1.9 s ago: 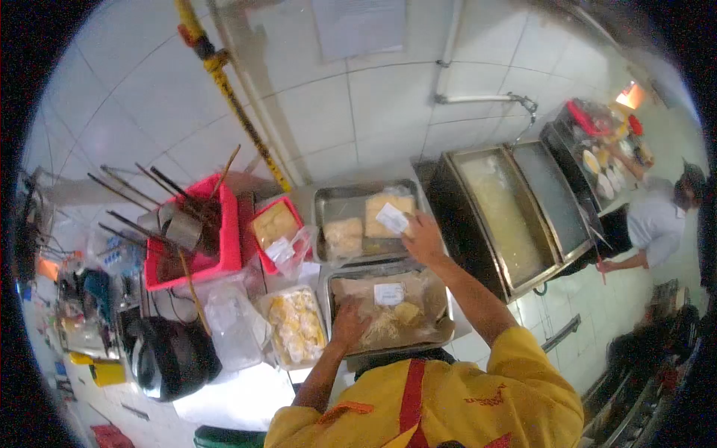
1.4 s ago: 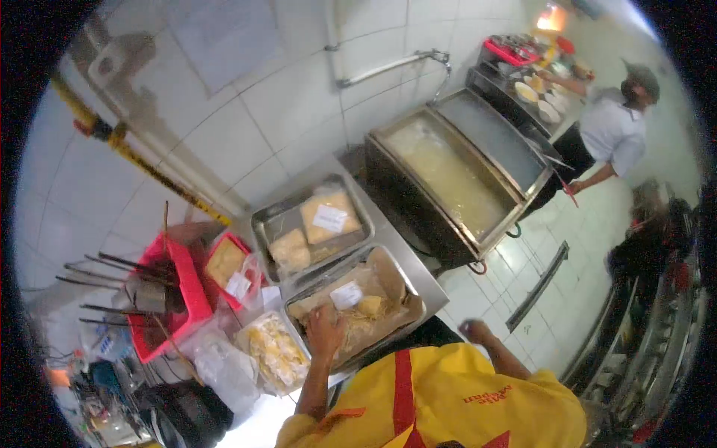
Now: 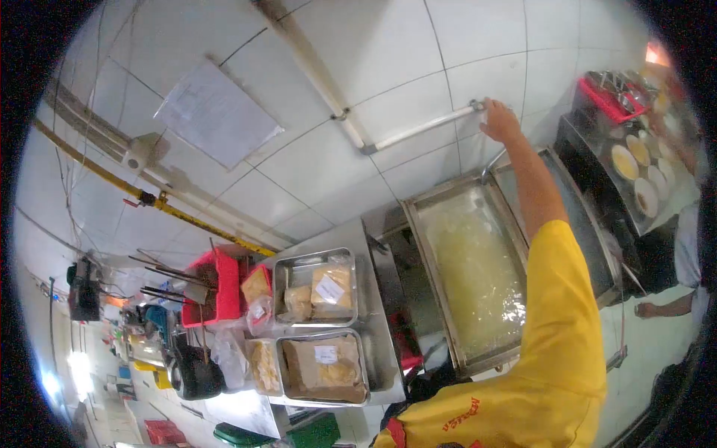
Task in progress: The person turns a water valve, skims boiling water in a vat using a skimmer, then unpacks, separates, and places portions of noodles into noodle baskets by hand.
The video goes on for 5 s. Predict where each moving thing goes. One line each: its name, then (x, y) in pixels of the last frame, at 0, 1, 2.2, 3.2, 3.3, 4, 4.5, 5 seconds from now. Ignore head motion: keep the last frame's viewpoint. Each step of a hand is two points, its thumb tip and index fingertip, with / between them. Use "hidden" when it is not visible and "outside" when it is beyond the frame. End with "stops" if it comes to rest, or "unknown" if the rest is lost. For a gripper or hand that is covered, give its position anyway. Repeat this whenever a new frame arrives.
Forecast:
left hand: (340, 423)/(333, 420) (351, 424)/(345, 422) (356, 432)/(351, 429) stops
right hand: (484, 126)/(488, 98) (501, 114)/(499, 113) (496, 111)/(498, 113) stops

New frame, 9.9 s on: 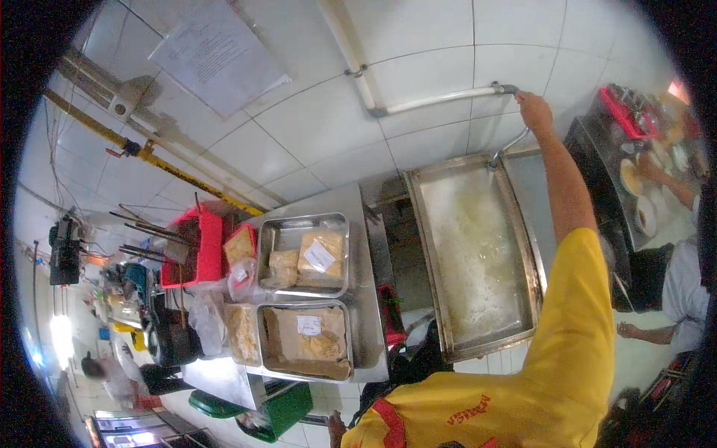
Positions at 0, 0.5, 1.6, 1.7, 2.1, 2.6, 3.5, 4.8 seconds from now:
right hand: (521, 98)/(520, 97) (535, 107)/(534, 106) (525, 101)/(524, 98) (531, 100)/(530, 96) (537, 109)/(535, 103) (534, 106)/(532, 102) stops

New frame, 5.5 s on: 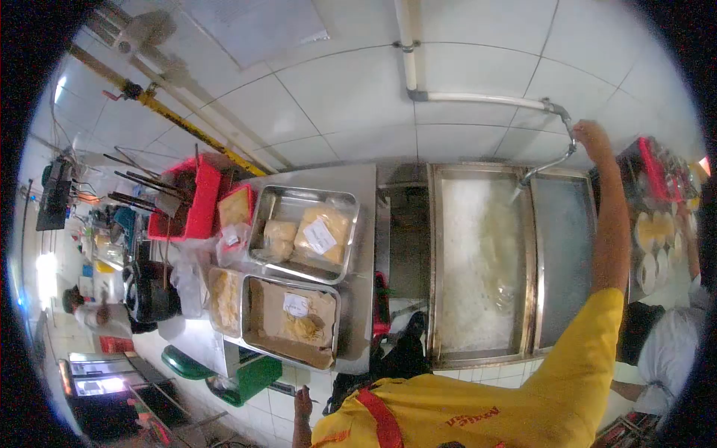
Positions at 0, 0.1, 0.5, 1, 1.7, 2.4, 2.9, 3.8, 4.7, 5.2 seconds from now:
mesh skimmer with red handle: hidden hidden hidden hidden hidden hidden hidden (599, 338) (611, 334) (624, 333)

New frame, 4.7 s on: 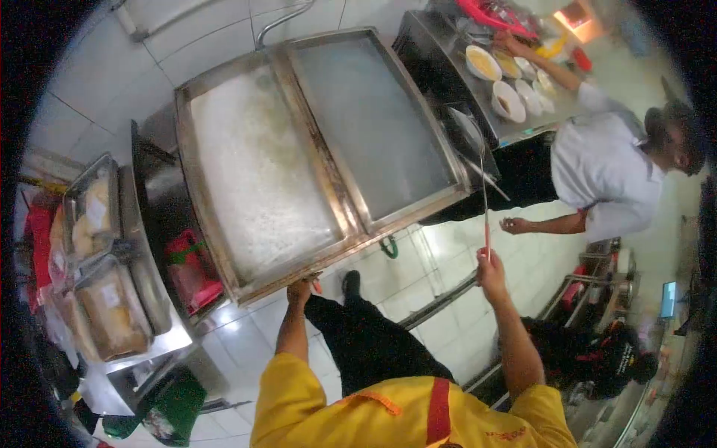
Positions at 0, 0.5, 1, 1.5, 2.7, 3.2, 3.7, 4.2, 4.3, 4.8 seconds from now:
mesh skimmer with red handle: (482, 162) (500, 150) (304, 123) (272, 95) (257, 288) (233, 238) (215, 152) (206, 130) (208, 133) (253, 196)
left hand: (314, 277)/(314, 277) (310, 281)/(306, 277) (276, 326)/(272, 325) (272, 374)/(277, 378) (265, 361)/(271, 362) (264, 359)/(271, 362) (261, 364)/(266, 364) (257, 367)/(261, 367) (253, 370)/(257, 368) (269, 366)/(269, 365)
right hand: (480, 255)/(478, 253) (483, 266)/(481, 266) (386, 256)/(385, 240) (369, 145)/(369, 134) (390, 330)/(396, 323) (328, 288)/(340, 284) (263, 204)/(275, 204) (222, 187)/(232, 190) (230, 199)/(240, 204) (352, 290)/(351, 280)

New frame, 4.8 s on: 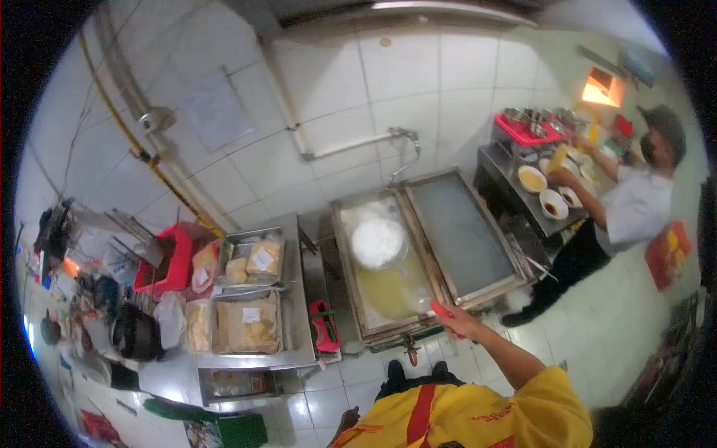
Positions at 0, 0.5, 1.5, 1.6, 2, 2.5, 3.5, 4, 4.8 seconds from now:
mesh skimmer with red handle: (395, 264) (498, 276) (533, 254) (536, 252) (539, 259) (539, 261) (521, 229) (425, 277) (410, 283)
left hand: (358, 406)/(357, 408) (365, 371)/(363, 374) (366, 377)/(365, 379) (366, 377)/(365, 379) unknown
right hand: (439, 317)/(439, 315) (534, 345)/(532, 349) (558, 306)/(561, 302) (559, 308)/(562, 303) (562, 311)/(565, 307) (564, 312)/(567, 310) (540, 307)/(540, 309) (496, 319)/(501, 315) (483, 303)/(486, 293)

